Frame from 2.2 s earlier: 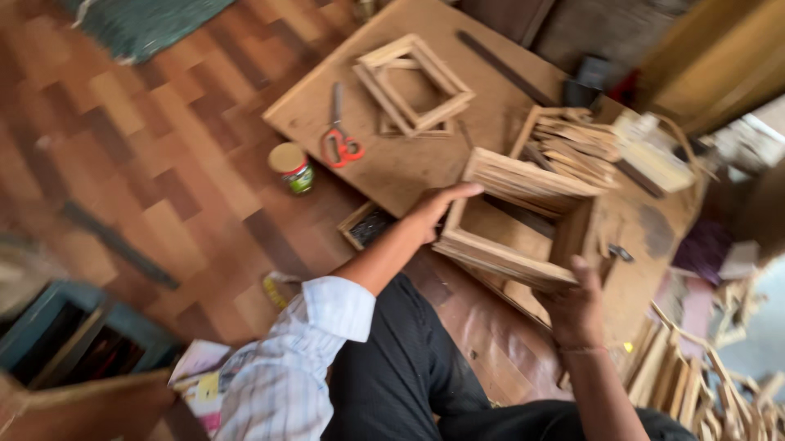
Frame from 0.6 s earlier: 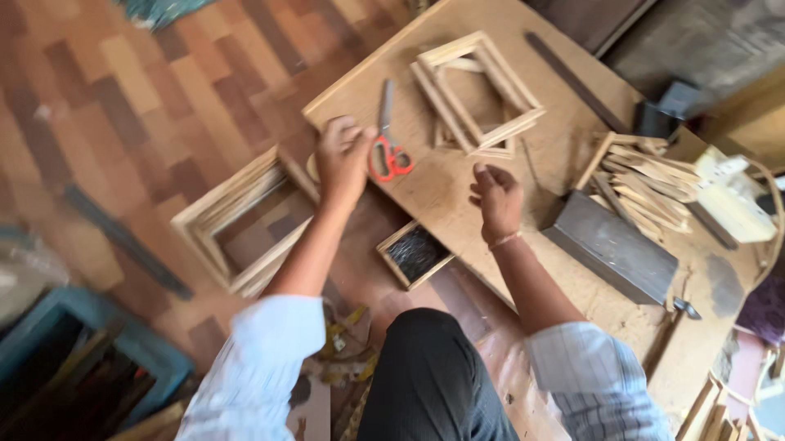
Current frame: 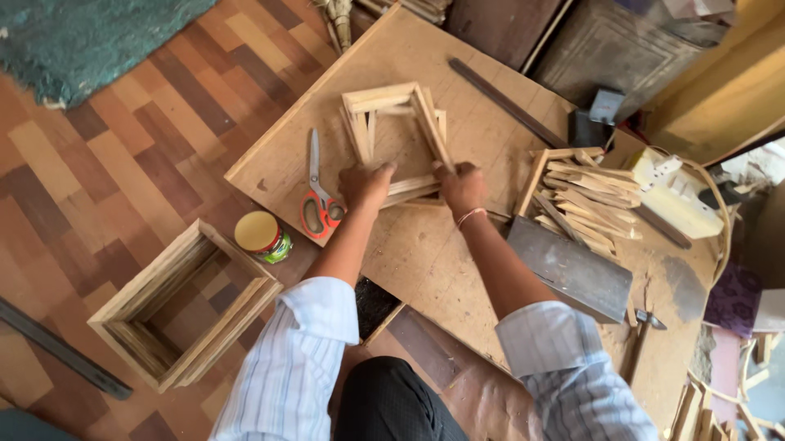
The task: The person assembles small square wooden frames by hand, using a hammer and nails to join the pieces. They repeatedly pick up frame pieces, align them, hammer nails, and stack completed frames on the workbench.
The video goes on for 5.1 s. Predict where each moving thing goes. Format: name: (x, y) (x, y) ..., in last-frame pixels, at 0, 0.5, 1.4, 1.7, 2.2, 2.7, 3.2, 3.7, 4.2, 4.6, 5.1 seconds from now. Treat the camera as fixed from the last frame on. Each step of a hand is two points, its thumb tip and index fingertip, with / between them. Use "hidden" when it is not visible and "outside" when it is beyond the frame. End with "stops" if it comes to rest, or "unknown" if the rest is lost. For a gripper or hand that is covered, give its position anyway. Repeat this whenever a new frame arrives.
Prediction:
stack of wooden frames: (395, 143) (494, 243) (563, 312) (561, 315) (569, 309) (171, 281) (177, 283) (182, 284) (166, 289) stops
dark metal block: (569, 269) (569, 269) (569, 269) (569, 269) (569, 269) (569, 269) (569, 269) (569, 269) (569, 269) (569, 269) (532, 303)
left hand: (400, 156)/(372, 166) (460, 280)/(418, 256) (479, 300)/(501, 249) (481, 306)/(498, 251) (468, 305)/(471, 252) (110, 327)/(116, 316) (116, 334)/(128, 326) (195, 368)/(164, 362) (194, 386)/(172, 388) (468, 290)/(453, 260) (477, 270)/(457, 268)
right hand: (433, 159)/(442, 169) (534, 278)/(562, 230) (585, 353)/(614, 310) (580, 362)/(587, 351) (583, 353)/(587, 329) (243, 230)/(264, 242) (243, 240)/(265, 257) (284, 276)/(286, 264) (317, 294)/(318, 268) (586, 318)/(626, 299) (556, 354)/(574, 336)

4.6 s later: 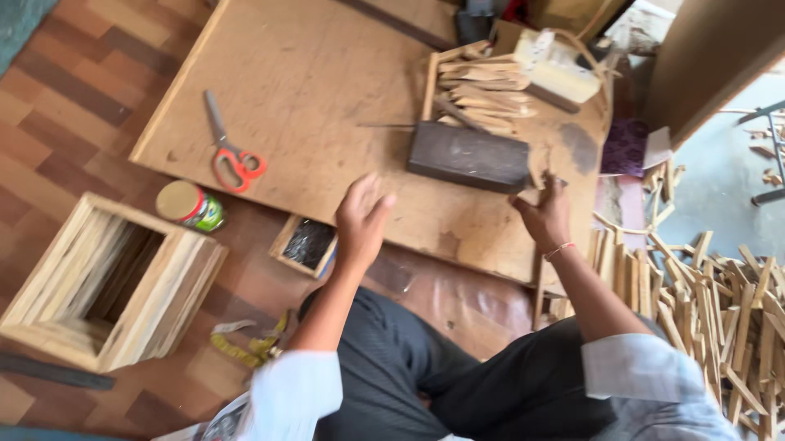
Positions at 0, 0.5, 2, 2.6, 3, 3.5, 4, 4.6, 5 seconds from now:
dark metal block: (469, 157) (447, 194) (454, 199) stops
wooden-handled hammer: (541, 263) (541, 263) (541, 263) (541, 263) (541, 263) (541, 263) (541, 263) (541, 263) (548, 239)
long wooden strip: hidden hidden (403, 270) (431, 232) (418, 148) (427, 156) (417, 159) (417, 163) (412, 155)
short wooden strip: hidden hidden (641, 292) (650, 223) (530, 199) (470, 185) (460, 194) (467, 194) (465, 188)
left hand: (388, 196)/(370, 175) (400, 181)/(383, 185) (442, 296)/(436, 279) (473, 259)/(467, 256) (479, 166)/(473, 149) (486, 169)/(484, 147) (473, 177)/(473, 157) (479, 170)/(469, 163) (476, 160)/(465, 151)
right hand: (505, 196)/(534, 169) (485, 233)/(499, 215) (621, 305)/(629, 303) (648, 279)/(652, 271) (571, 197)/(576, 186) (477, 178)/(477, 167) (466, 186)/(467, 171) (519, 234)/(542, 212) (543, 245)/(536, 242)

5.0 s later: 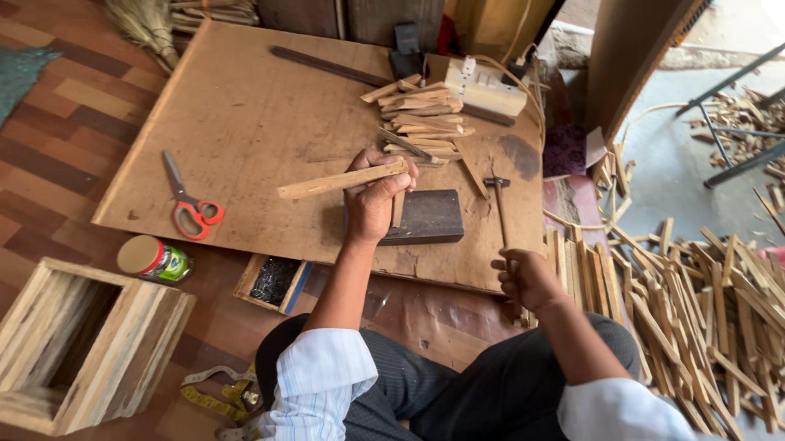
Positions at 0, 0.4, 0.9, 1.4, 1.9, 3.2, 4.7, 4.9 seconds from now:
wooden-handled hammer: (505, 245) (508, 212) (548, 171) (510, 210) (505, 230) (462, 310) stops
long wooden strip: (343, 180) (349, 178) (350, 178) (350, 180) (344, 180) (520, 161) (528, 193) (528, 193)
short wooden strip: (399, 205) (401, 205) (403, 205) (404, 202) (399, 207) (481, 111) (501, 146) (501, 146)
left hand: (404, 177)/(393, 170) (410, 176)/(397, 174) (411, 176)/(402, 172) (409, 177)/(398, 173) (406, 176)/(396, 173) (477, 186)/(467, 185) (391, 223)/(382, 212) (390, 223)/(382, 213)
right hand: (504, 253)/(498, 251) (543, 258)/(542, 233) (546, 258)/(547, 228) (539, 259)/(539, 233) (527, 276)/(524, 262) (499, 216)/(501, 217) (536, 305)/(545, 302) (541, 295)/(550, 287)

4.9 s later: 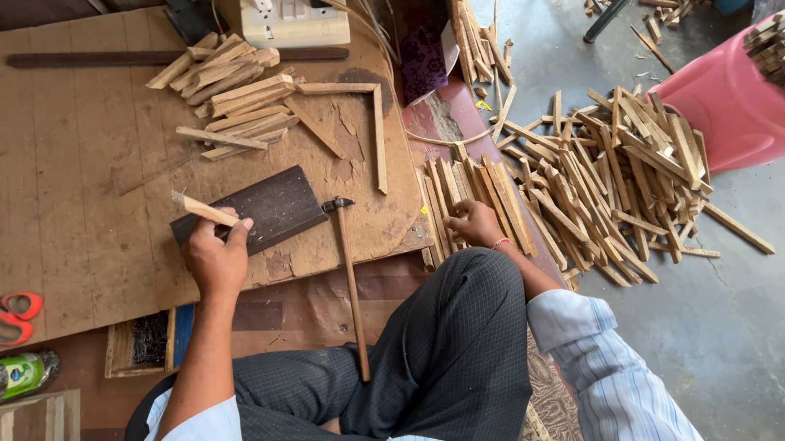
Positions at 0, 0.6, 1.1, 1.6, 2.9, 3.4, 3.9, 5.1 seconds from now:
wooden-handled hammer: (352, 288) (352, 288) (352, 288) (352, 288) (352, 288) (355, 283) (328, 192) (315, 180)
long wooden strip: (206, 211) (228, 200) (204, 193) (170, 219) (138, 221) (147, 206) (156, 196) (156, 195)
short wooden strip: hidden hidden (466, 196) (260, 193) (247, 208) (228, 210) hidden hidden
left hand: (246, 222)/(231, 214) (259, 216)/(242, 206) (255, 197)/(246, 188) (236, 205)/(221, 189) (209, 194)/(200, 179) (216, 171)/(201, 171) (223, 166)/(211, 165) (224, 165)/(213, 162)
right hand: (447, 222)/(456, 209) (433, 182)/(437, 164) (451, 167)/(452, 151) (282, 165)/(264, 155) (230, 202)/(230, 191) (357, 264)/(361, 263) (394, 217)/(384, 191) (385, 205)/(376, 175)

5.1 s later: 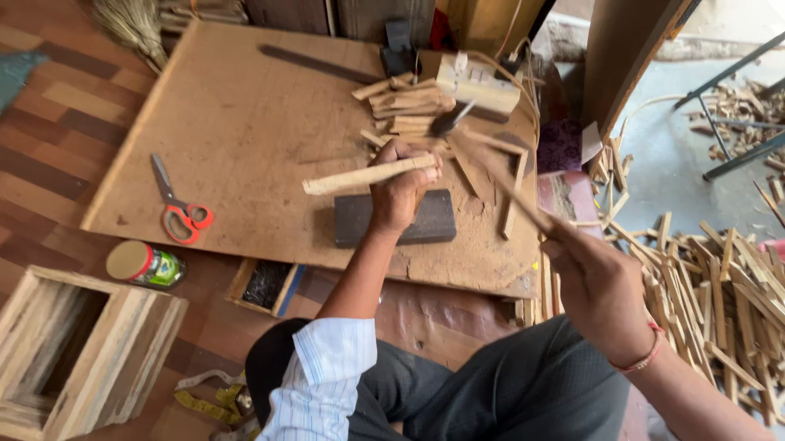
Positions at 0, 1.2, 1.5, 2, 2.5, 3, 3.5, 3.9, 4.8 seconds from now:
wooden-handled hammer: (521, 202) (461, 306) (461, 306) (461, 306) (461, 306) (461, 306) (461, 306) (461, 303) (572, 183)
long wooden strip: (515, 194) hidden hidden (384, 220) (371, 219) (415, 224) (414, 224) (371, 233) (367, 234)
short wooden strip: (497, 143) (545, 164) (483, 192) (435, 193) (431, 206) stops
long wooden strip: (369, 174) (413, 138) (423, 139) (392, 151) (391, 158) (382, 162) stops
short wooden strip: hidden (386, 223) (370, 196) (345, 197) (345, 195) (336, 189) (337, 190) (339, 197) (334, 203)
left hand: (427, 171)/(419, 165) (385, 160)/(384, 157) (377, 156)/(379, 147) (351, 157)/(348, 145) (445, 168)/(445, 154) (436, 180)/(441, 164) (437, 180)/(436, 168) (443, 175)/(437, 169) (445, 172)/(438, 167)
right hand: (552, 244)/(551, 218) (556, 170)/(559, 171) (518, 161)/(522, 155) (441, 165)/(441, 146) (432, 186)/(434, 179) (427, 197)/(428, 185) (425, 201)/(434, 196) (459, 292)/(449, 299) (582, 254)/(575, 231)

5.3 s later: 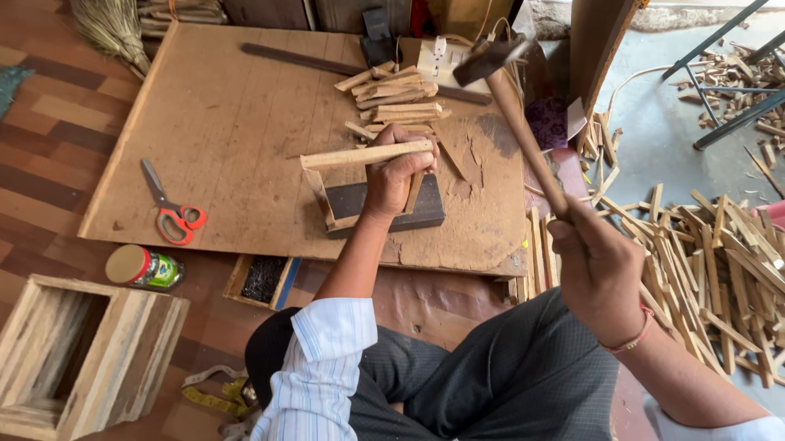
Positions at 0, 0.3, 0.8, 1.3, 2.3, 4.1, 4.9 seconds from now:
wooden-handled hammer: (540, 165) (503, 196) (482, 264) (478, 277) (478, 277) (491, 196) (481, 172)
long wooden strip: (350, 222) (347, 223) (343, 224) (411, 134) (337, 140) (334, 153) (342, 150)
short wooden strip: (415, 190) (413, 189) (406, 169) (331, 140) (299, 173) (301, 201) (298, 201)
long wooden strip: (367, 154) (365, 155) (340, 151) (311, 184) (375, 200) hidden (328, 220)
short wooden strip: (319, 196) (318, 196) (306, 198) (412, 194) (393, 181) hidden (389, 176)
left hand: (425, 155)/(419, 152) (423, 154)/(416, 149) (428, 166)/(423, 166) (377, 152)/(379, 149) (389, 159)/(386, 139) (394, 147)/(390, 148) (396, 144)/(387, 140)
right hand: (552, 233)/(544, 215) (538, 236)/(539, 222) (480, 255)/(480, 253) (443, 181)/(446, 164) (397, 170)/(400, 169) (528, 274)/(517, 241) (536, 219)/(524, 194)

